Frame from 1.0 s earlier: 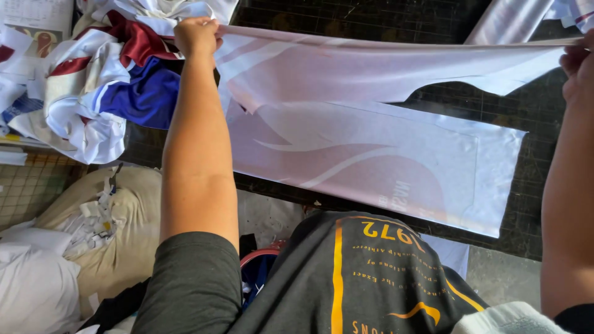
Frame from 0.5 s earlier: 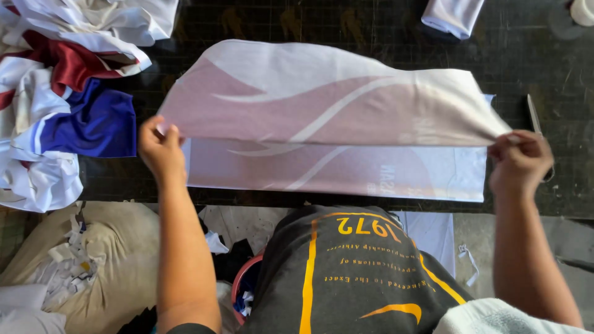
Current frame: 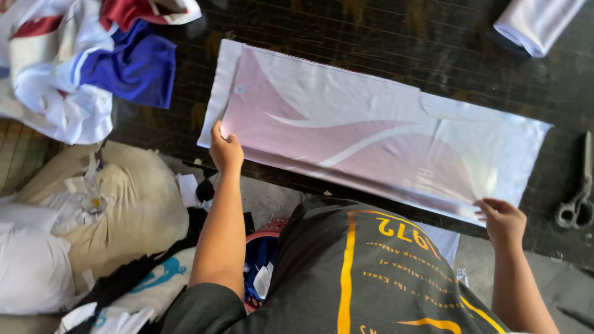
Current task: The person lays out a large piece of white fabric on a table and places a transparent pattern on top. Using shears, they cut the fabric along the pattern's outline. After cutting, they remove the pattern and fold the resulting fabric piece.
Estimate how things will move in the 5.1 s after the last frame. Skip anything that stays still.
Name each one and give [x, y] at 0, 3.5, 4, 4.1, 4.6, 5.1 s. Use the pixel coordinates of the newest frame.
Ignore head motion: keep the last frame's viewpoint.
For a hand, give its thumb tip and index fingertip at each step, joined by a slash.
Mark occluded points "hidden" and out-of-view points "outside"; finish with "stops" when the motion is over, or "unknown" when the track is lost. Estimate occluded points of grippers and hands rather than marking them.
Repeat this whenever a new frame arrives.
pink and white fabric pattern piece: [362, 135] hidden hidden hidden [375, 102] [366, 132]

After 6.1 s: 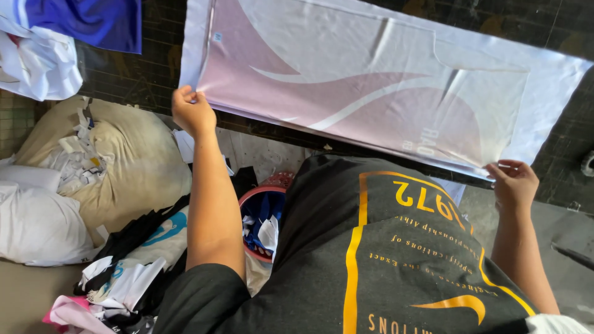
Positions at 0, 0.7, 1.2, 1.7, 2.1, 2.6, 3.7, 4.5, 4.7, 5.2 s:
pink and white fabric pattern piece: [357, 82] [353, 85] [335, 93] [337, 93] [339, 93] [339, 93] [356, 88] [356, 90] [358, 88] [360, 92]
left hand: [197, 95]/[190, 88] [198, 100]/[195, 95] [195, 101]/[191, 97] [197, 102]/[191, 99] [197, 101]/[191, 98] [196, 101]/[191, 98] [190, 109]/[190, 98] [189, 43]/[187, 39] [205, 2]/outside [204, 4]/[205, 4]
right hand: [488, 163]/[499, 163] [475, 166]/[485, 163] [478, 171]/[486, 169] [486, 173]/[494, 166] [479, 175]/[487, 169] [478, 177]/[486, 171] [471, 172]/[478, 171] [469, 171]/[477, 171] [470, 171]/[479, 170] [467, 167]/[477, 166]

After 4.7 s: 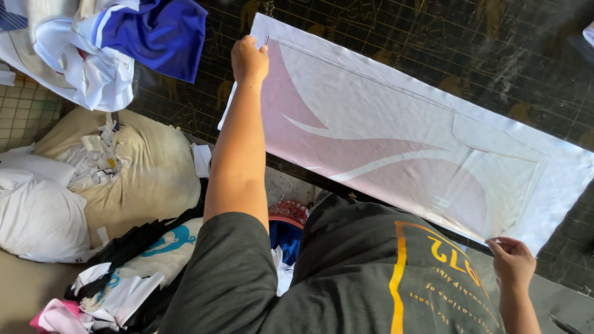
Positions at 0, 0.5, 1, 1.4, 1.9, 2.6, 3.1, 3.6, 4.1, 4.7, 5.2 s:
pink and white fabric pattern piece: [385, 139] [387, 144] [385, 143] [383, 142] [366, 133] stops
large metal shears: outside outside outside outside outside outside [549, 278] [474, 296] [469, 292] [467, 277] [474, 262]
left hand: [263, 47]/[256, 43] [261, 48]/[262, 49] [265, 44]/[265, 45] [275, 45]/[265, 35] [332, 118]/[320, 87] [459, 221]/[461, 217] [450, 240]/[480, 234] [469, 233]/[468, 230] [471, 233]/[470, 232] [457, 238]/[474, 235] [476, 222]/[483, 222]
right hand: [488, 238]/[497, 239] [485, 234]/[495, 234] [485, 235]/[495, 235] [490, 234]/[497, 234] [490, 197]/[510, 189] outside [517, 293]/[519, 289] [452, 314]/[455, 317] [451, 310]/[453, 313] [451, 287]/[452, 294] [452, 274]/[454, 283]

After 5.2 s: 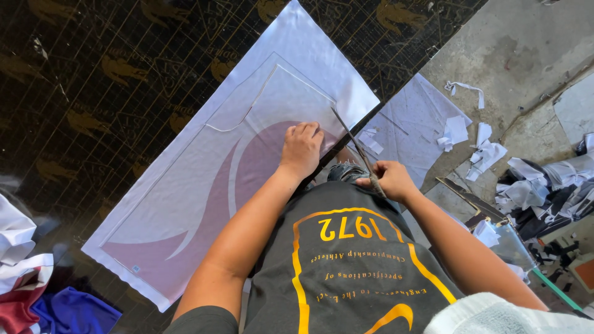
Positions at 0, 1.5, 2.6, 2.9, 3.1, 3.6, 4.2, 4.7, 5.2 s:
large metal shears: [361, 153] [359, 142] [347, 134] [346, 138] [342, 140] [362, 139] [344, 115] [335, 105] [314, 95]
right hand: [359, 184]/[374, 181] [359, 177]/[380, 168] [340, 173]/[362, 172] [337, 175]/[355, 175] [332, 177]/[348, 177] [366, 169]/[377, 164] [364, 147]/[374, 141] [357, 141]/[370, 134] [339, 125]/[351, 119]

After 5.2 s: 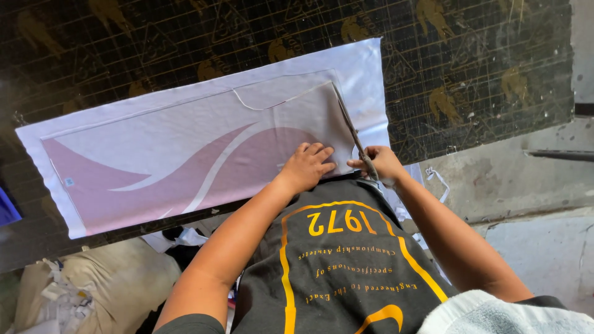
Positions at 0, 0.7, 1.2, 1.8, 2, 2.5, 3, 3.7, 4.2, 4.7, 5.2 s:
large metal shears: [355, 135] [378, 81] [353, 67] [354, 66] [352, 70] [338, 79] [323, 89] [307, 110] [292, 124] [271, 131] [261, 123]
left hand: [328, 168]/[331, 167] [276, 142]/[257, 126] [277, 143]/[255, 124] [277, 144]/[254, 123] [253, 124]/[233, 114] [249, 122]/[227, 108] [250, 121]/[227, 105] [244, 123]/[226, 101] [235, 121]/[219, 101] [229, 121]/[216, 101] [226, 121]/[215, 103]
right hand: [348, 164]/[360, 165] [402, 107]/[407, 92] [386, 81]/[386, 62] [385, 73]/[389, 62] [381, 85]/[386, 64] [366, 88]/[371, 72] [346, 104]/[353, 89] [330, 124]/[336, 115] [309, 153]/[319, 142] [272, 165]/[290, 156] [257, 158]/[279, 151]

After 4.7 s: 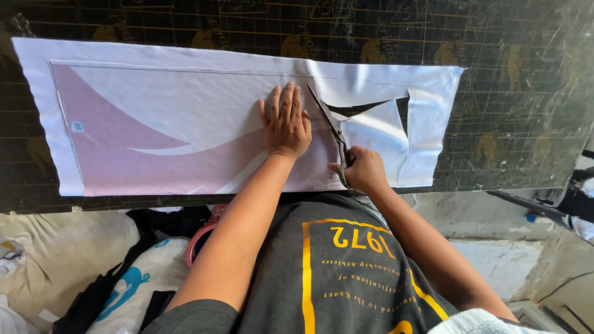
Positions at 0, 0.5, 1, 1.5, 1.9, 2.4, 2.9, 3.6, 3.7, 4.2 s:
large metal shears: [335, 132] [325, 121] [358, 113] [340, 80] [315, 78] [279, 72] [244, 70] [213, 72] [200, 72] [152, 69]
left hand: [303, 112]/[298, 88] [300, 111]/[296, 89] [301, 111]/[297, 92] [304, 112]/[296, 97] [302, 113]/[295, 97] [298, 114]/[293, 113] [296, 116]/[291, 120] [298, 120]/[291, 120] [297, 121]/[291, 120] [293, 123]/[288, 121]
right hand: [330, 168]/[346, 162] [314, 156]/[334, 154] [366, 149]/[377, 137] [365, 109]/[370, 92] [344, 107]/[348, 86] [306, 100]/[316, 79] [273, 100]/[281, 76] [250, 101]/[251, 85] [238, 92]/[237, 80] [186, 102]/[194, 74]

